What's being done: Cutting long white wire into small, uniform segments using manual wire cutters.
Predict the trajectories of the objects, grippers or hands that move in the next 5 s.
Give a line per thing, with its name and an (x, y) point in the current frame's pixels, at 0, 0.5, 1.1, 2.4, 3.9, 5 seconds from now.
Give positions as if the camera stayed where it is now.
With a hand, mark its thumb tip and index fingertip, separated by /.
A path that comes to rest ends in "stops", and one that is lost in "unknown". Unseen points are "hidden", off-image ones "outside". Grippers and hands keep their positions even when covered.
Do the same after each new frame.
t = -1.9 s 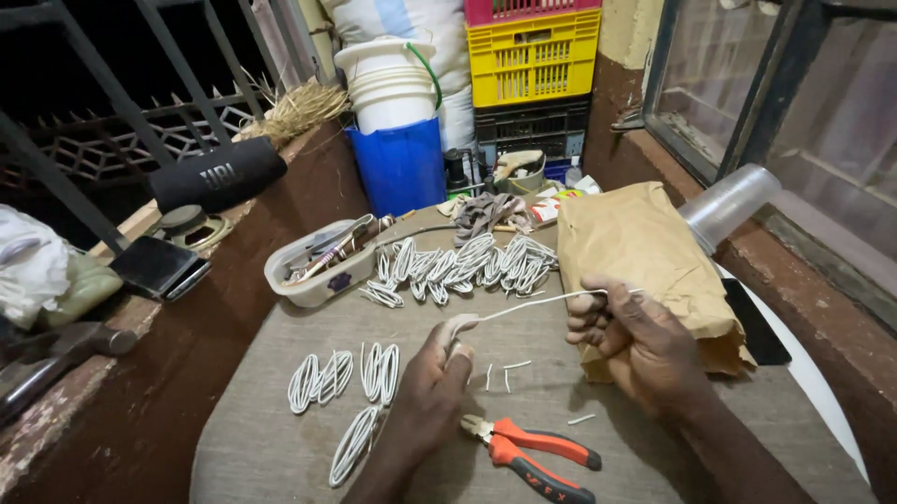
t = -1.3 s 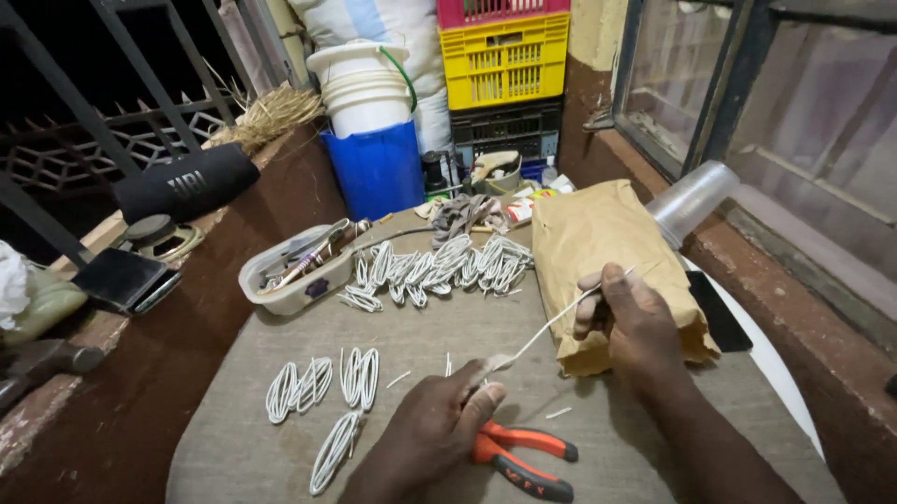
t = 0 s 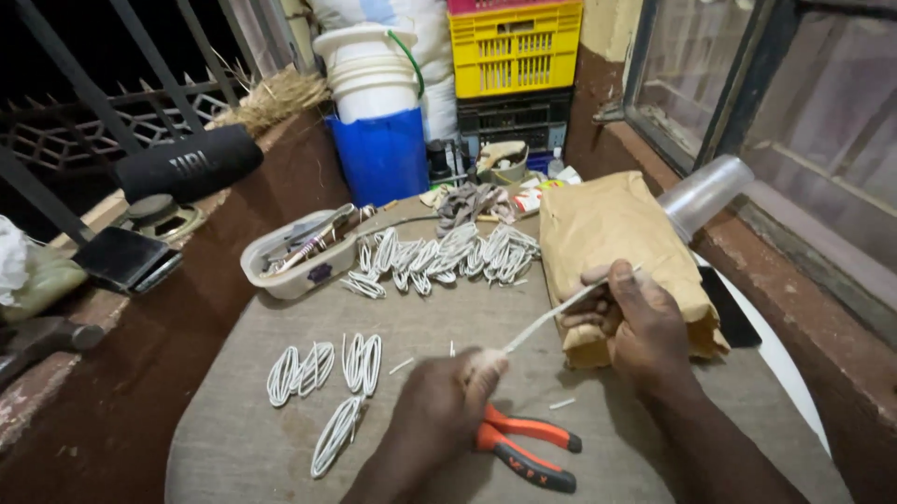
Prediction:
white wire strand: (510, 347) (484, 347) (489, 366) (434, 335) (440, 319) (430, 317)
orange-handled wire cutters: (507, 440) (507, 440) (507, 440) (514, 368) (481, 373) (486, 354)
left hand: (499, 364)/(492, 392) (483, 366)/(473, 373) (493, 382)/(509, 348) (445, 339)/(443, 323) (440, 325)/(453, 348) (425, 325)/(433, 320)
right hand: (620, 265)/(587, 276) (582, 287)/(538, 305) (589, 287)/(550, 311) (511, 391)/(526, 383) (477, 389)/(519, 381) (507, 405)/(496, 392)

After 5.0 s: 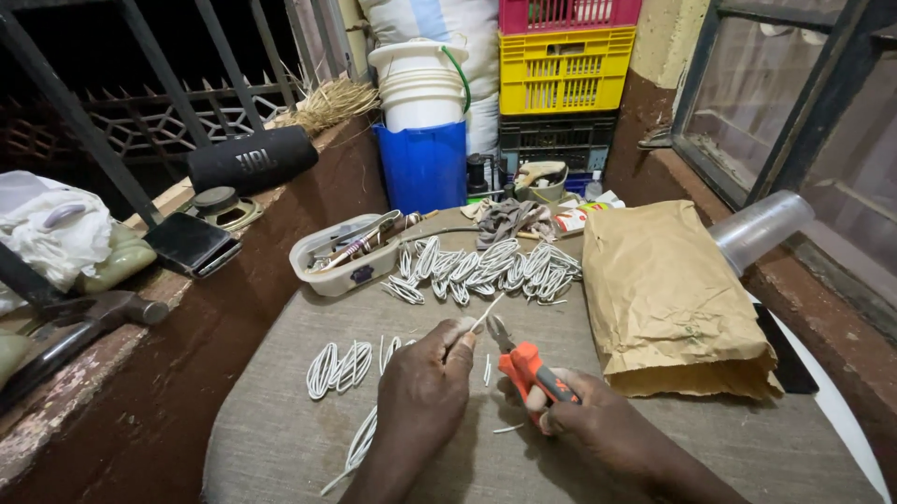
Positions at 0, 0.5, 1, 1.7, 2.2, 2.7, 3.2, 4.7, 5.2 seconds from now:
white wire strand: (472, 329) (480, 346) (493, 350) (485, 342) (479, 340) (497, 354) (501, 351) (498, 348) (508, 360)
orange-handled wire cutters: (527, 372) (530, 372) (538, 378) (565, 343) (556, 367) (542, 372) (544, 372) (549, 379) (548, 379)
left hand: (467, 337)/(474, 332) (483, 353)/(486, 355) (489, 367)/(490, 366) (483, 356)/(479, 342) (477, 350)/(479, 351) (500, 368)/(494, 345) (501, 371)/(500, 349) (496, 364)/(491, 377) (510, 372)/(500, 382)
right hand: (543, 426)/(533, 412) (549, 418)/(547, 418) (520, 406)/(541, 424) (541, 354)/(555, 375) (542, 388)/(530, 371) (528, 398)/(519, 396) (523, 391)/(517, 386) (533, 401)/(523, 394) (530, 399)/(527, 375)

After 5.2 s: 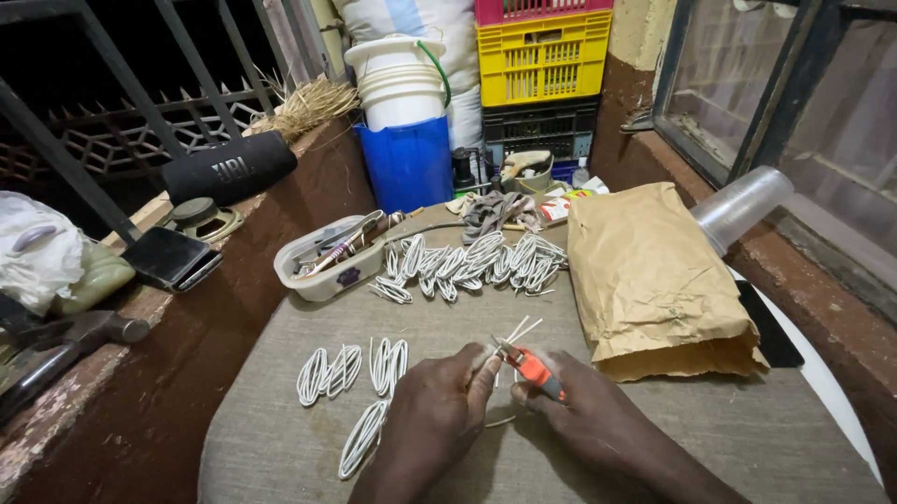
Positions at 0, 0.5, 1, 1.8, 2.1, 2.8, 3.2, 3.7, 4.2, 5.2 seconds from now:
white wire strand: (495, 353) (492, 351) (475, 335) (496, 342) (483, 337) (496, 339) (496, 338) (499, 333) (518, 341) (503, 356)
orange-handled wire cutters: (534, 370) (537, 364) (519, 387) (538, 370) (537, 373) (539, 371) (537, 372) (541, 367) (541, 368) (513, 405)
left hand: (497, 365)/(488, 376) (489, 368)/(481, 372) (476, 354)/(495, 336) (499, 360)/(509, 364) (511, 366)/(495, 350) (478, 350)/(491, 359) (480, 351)/(488, 366) (480, 352)/(495, 342) (498, 363)/(515, 352) (499, 364)/(510, 370)
right hand: (519, 391)/(516, 366) (513, 379)/(528, 386) (503, 397)/(515, 425) (519, 396)/(525, 352) (554, 402)/(550, 340) (570, 388)/(549, 333) (564, 399)/(541, 338) (545, 389)/(538, 348) (544, 392)/(540, 396) (519, 393)/(536, 444)

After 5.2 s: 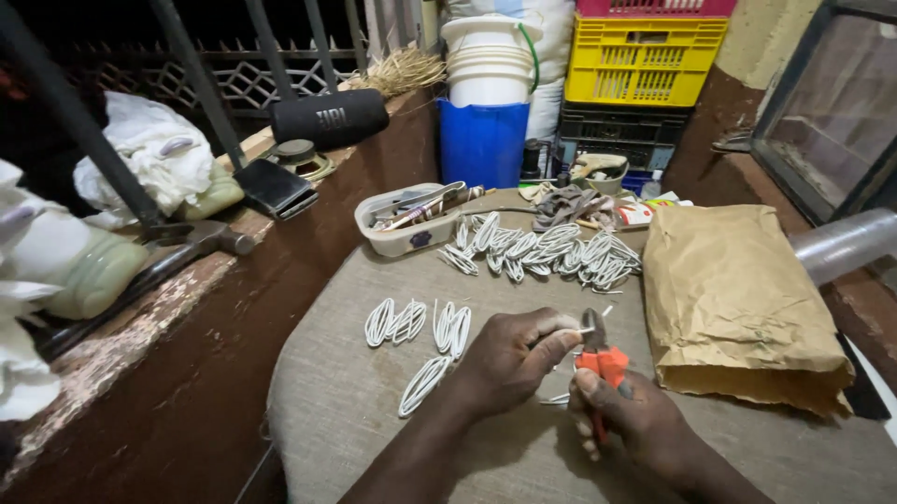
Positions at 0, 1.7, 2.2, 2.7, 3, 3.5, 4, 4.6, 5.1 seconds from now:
white wire strand: (579, 330) hidden hidden (563, 413) (545, 431) (544, 362) (570, 323) (549, 307) (547, 312)
orange-handled wire cutters: (601, 368) hidden hidden (664, 499) (664, 499) (614, 450) (655, 438) (659, 398) (636, 373)
grey cloth: (573, 209) hidden hidden (619, 458) (583, 484) stops
curved wooden stick: (520, 210) hidden hidden (732, 203) (476, 333) (450, 356) stops
right hand: (580, 372)/(586, 423) (388, 295)/(384, 290) (494, 304)/(493, 296) (712, 273)/(724, 260) (576, 340)/(570, 310) (566, 448)/(567, 411) (614, 432)/(619, 422) (623, 428)/(623, 403) (624, 405)/(610, 406)

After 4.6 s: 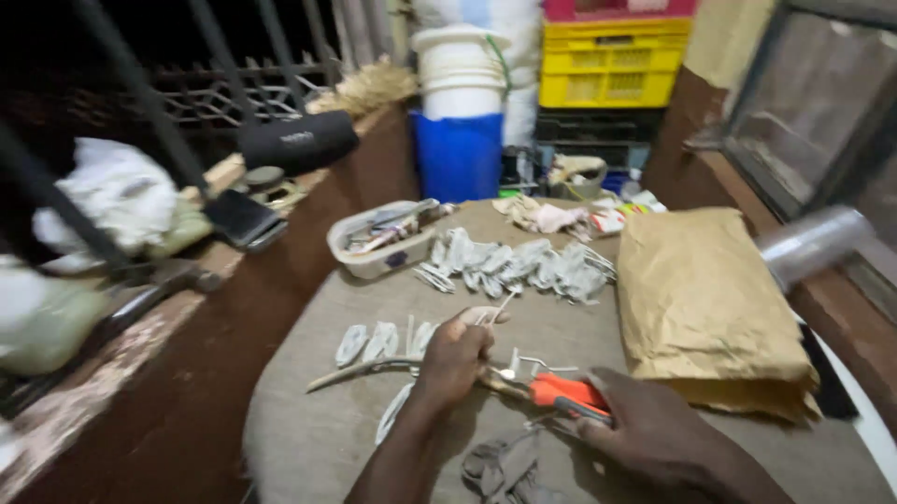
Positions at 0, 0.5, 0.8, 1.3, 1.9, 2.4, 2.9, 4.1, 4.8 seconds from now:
white wire strand: (499, 309) (490, 316) (481, 313) (501, 320) (515, 330) (517, 335) (515, 334) (527, 337) (535, 340)
orange-handled wire cutters: (558, 393) (551, 370) (554, 387) (573, 366) (550, 373) (545, 379) (551, 382) (571, 373) (576, 375)
left hand: (487, 329)/(508, 313) (484, 339)/(505, 321) (483, 328)/(496, 329) (492, 351)/(514, 331) (508, 339)/(514, 352) (515, 346)/(510, 359) (526, 351)/(503, 379) (519, 350)/(523, 357) (525, 350)/(534, 363)
right hand: (565, 421)/(570, 397) (571, 399)/(562, 400) (571, 409)/(583, 421) (591, 391)/(563, 393) (564, 403)/(563, 395) (557, 408)/(560, 396) (556, 412)/(549, 366) (568, 419)/(555, 372) (570, 403)/(562, 401)

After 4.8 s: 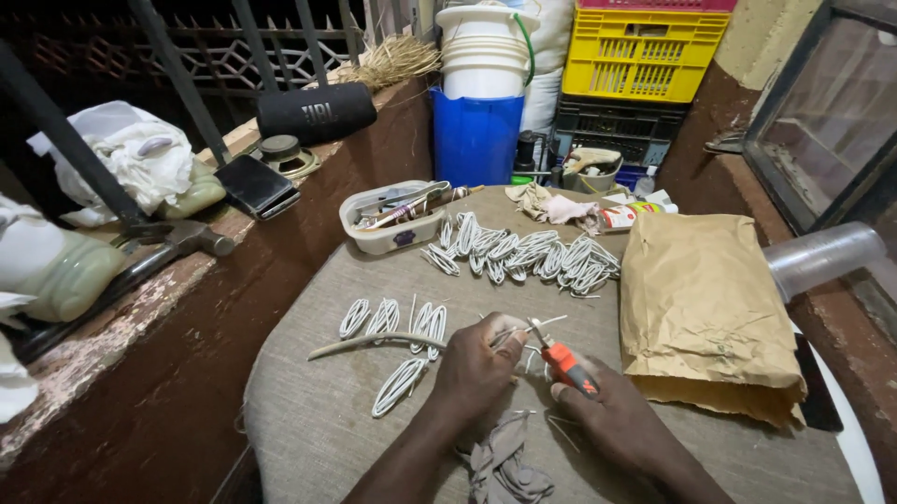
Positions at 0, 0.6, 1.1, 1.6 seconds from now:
white wire strand: (530, 328) (516, 336) (516, 336) (486, 319)
left hand: (519, 335)/(527, 349) (527, 330)/(532, 340) (523, 340)/(527, 339) (503, 341)/(513, 335)
right hand: (558, 389)/(550, 388) (543, 378)/(559, 411) (557, 381)/(566, 387) (569, 378)/(573, 382)

